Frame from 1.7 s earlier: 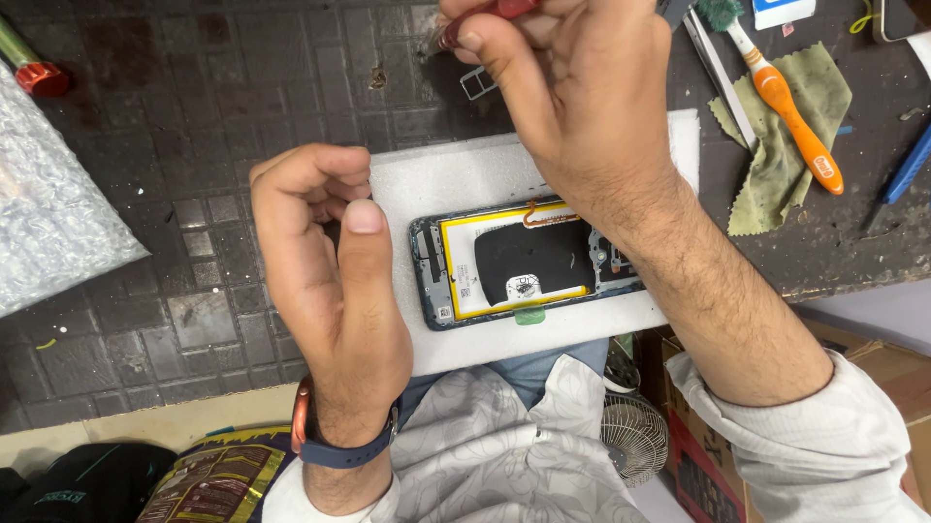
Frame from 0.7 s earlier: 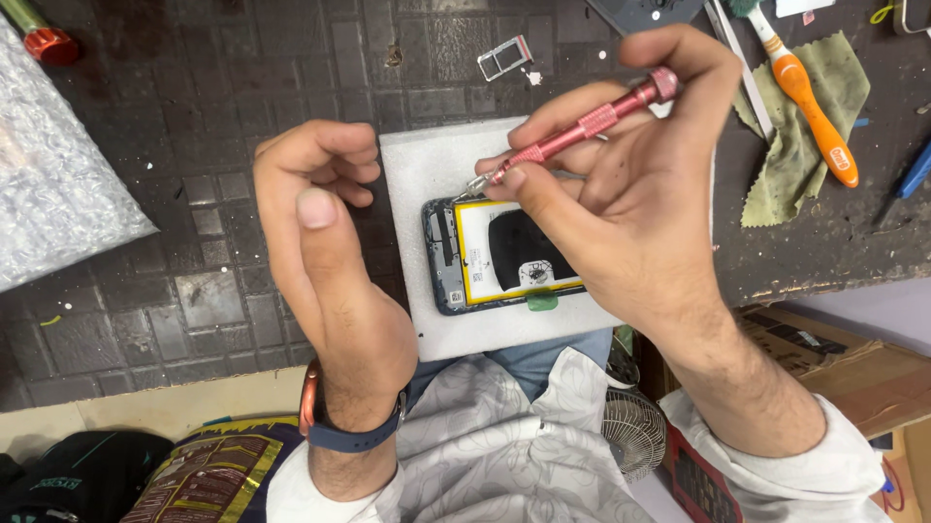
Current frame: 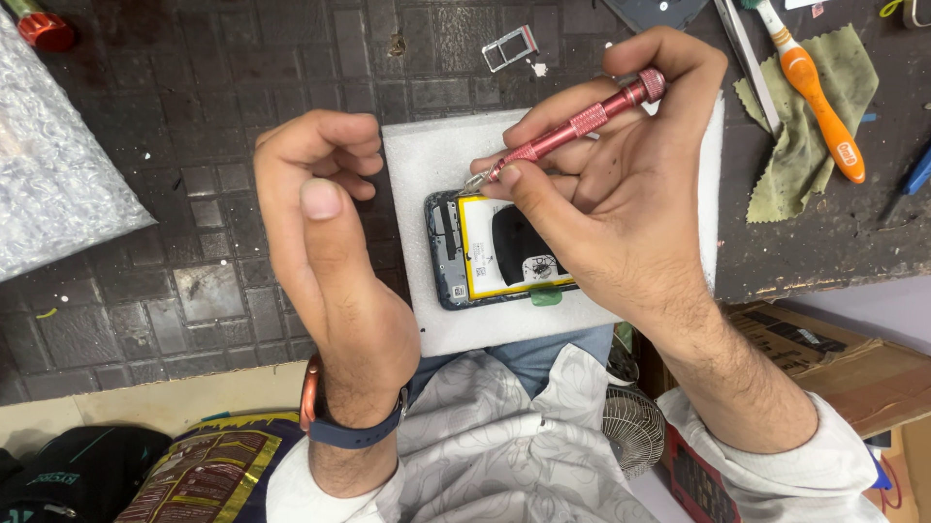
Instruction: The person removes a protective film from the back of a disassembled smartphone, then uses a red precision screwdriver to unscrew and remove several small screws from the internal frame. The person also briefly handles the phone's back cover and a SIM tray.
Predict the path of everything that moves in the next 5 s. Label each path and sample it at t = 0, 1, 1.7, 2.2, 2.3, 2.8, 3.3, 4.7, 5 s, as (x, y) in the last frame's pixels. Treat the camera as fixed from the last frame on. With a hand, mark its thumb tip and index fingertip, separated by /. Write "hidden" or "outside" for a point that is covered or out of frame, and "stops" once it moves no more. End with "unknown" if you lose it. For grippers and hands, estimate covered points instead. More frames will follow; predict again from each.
red precision screwdriver: (572, 128) hidden hidden hidden hidden hidden hidden (548, 55) outside
right hand: (527, 158)/(611, 65) (429, 217)/(389, 178) (486, 210)/(461, 166) (483, 205)/(510, 176) (477, 204)/(511, 185) (448, 222)/(494, 170) (475, 212)/(540, 157) (569, 49)/(559, 57) outside

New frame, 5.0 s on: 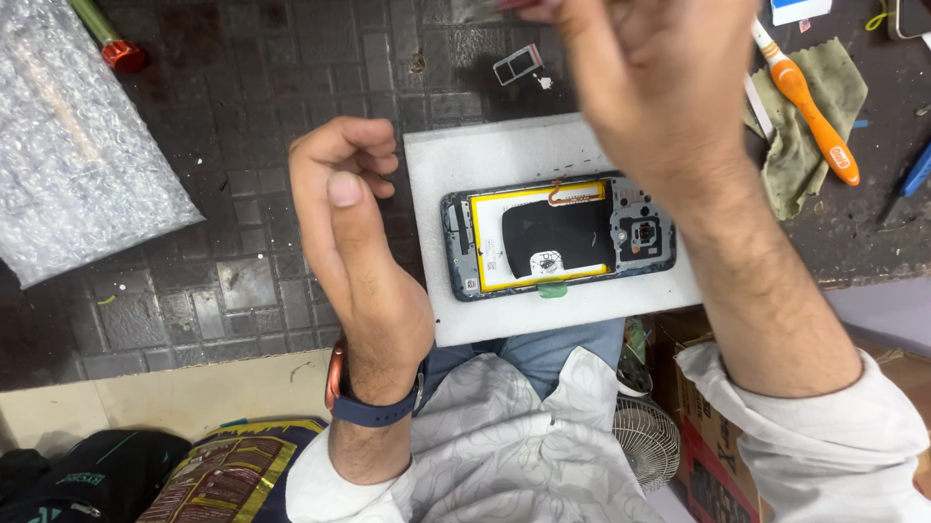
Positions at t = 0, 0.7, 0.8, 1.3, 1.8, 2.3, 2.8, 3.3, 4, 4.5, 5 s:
red precision screwdriver: (516, 4) (474, 22) (483, 18) (590, 189) (578, 194) (581, 194) (583, 198) (591, 196) (597, 203) (592, 211) (585, 238)
left hand: (340, 178)/(388, 146) (341, 178)/(391, 146) (341, 179)/(391, 146) (354, 179)/(392, 146) (354, 184)/(392, 151) (355, 183)/(397, 150) (360, 183)/(397, 150) (446, 224)/(434, 195) (501, 294)/(474, 245) (494, 289)/(468, 244) (492, 286)/(471, 243)
right hand: outside (501, 24)/(504, 6) (514, 2)/outside (577, 192)/(635, 127) (565, 196)/(617, 143) (565, 200)/(619, 150) (567, 200)/(623, 153) (570, 200)/(630, 155) (573, 200)/(643, 157) (564, 214)/(643, 172) (541, 234)/(634, 207)

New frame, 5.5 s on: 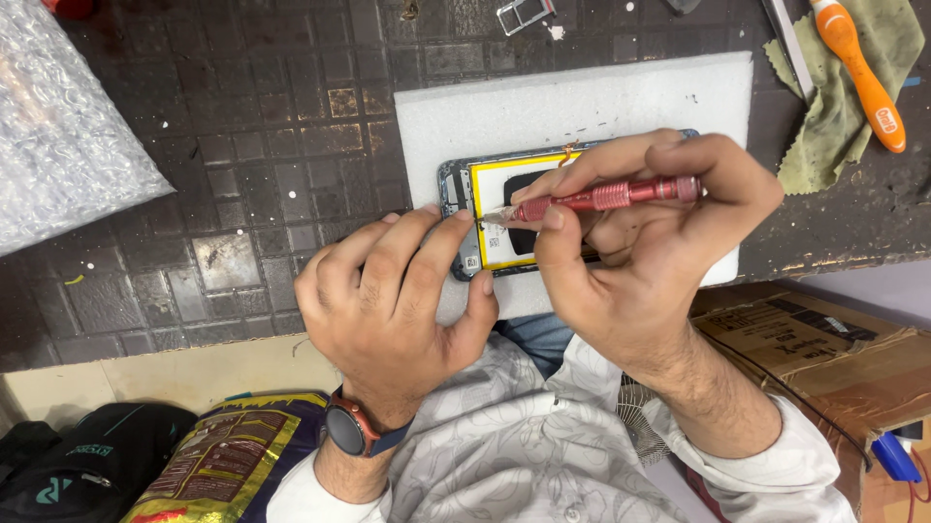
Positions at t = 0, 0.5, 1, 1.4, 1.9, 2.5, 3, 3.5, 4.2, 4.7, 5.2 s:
red precision screwdriver: (596, 198) hidden hidden hidden hidden hidden (552, 261) hidden hidden outside (601, 214)
left hand: (487, 262)/(460, 217) (483, 262)/(447, 208) (476, 264)/(439, 215) (477, 260)/(439, 210) (474, 263)/(439, 213) (479, 262)/(433, 221) (476, 274)/(441, 211) (375, 174)/(366, 157) (376, 170)/(367, 162) (380, 181)/(371, 174) (391, 182)/(379, 179)
right hand: (557, 197)/(657, 165) (521, 262)/(506, 242) (522, 247)/(572, 209) (517, 226)/(596, 199) (502, 245)/(571, 204) (528, 228)/(544, 229) (514, 262)/(584, 240) outside outside (623, 13)/outside (560, 236)/(653, 161)

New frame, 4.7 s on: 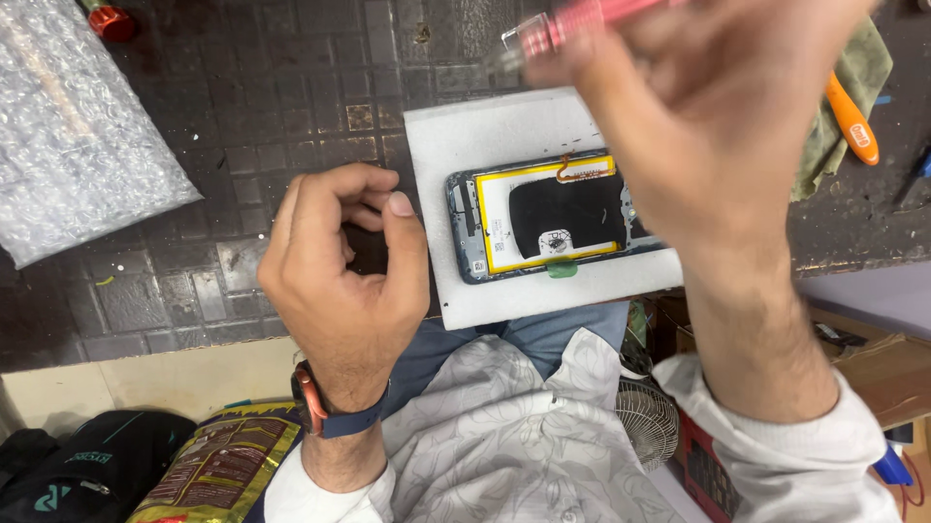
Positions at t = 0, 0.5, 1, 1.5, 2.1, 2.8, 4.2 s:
red precision screwdriver: (596, 12) (595, 229) (595, 230) (591, 229) (582, 287) hidden hidden
right hand: (613, 50)/(704, 21) (557, 248)/(642, 180) (550, 248)/(632, 183) (547, 250)/(629, 185) (533, 288)/(604, 246) (549, 334)/(558, 322) (529, 310)/(600, 270)

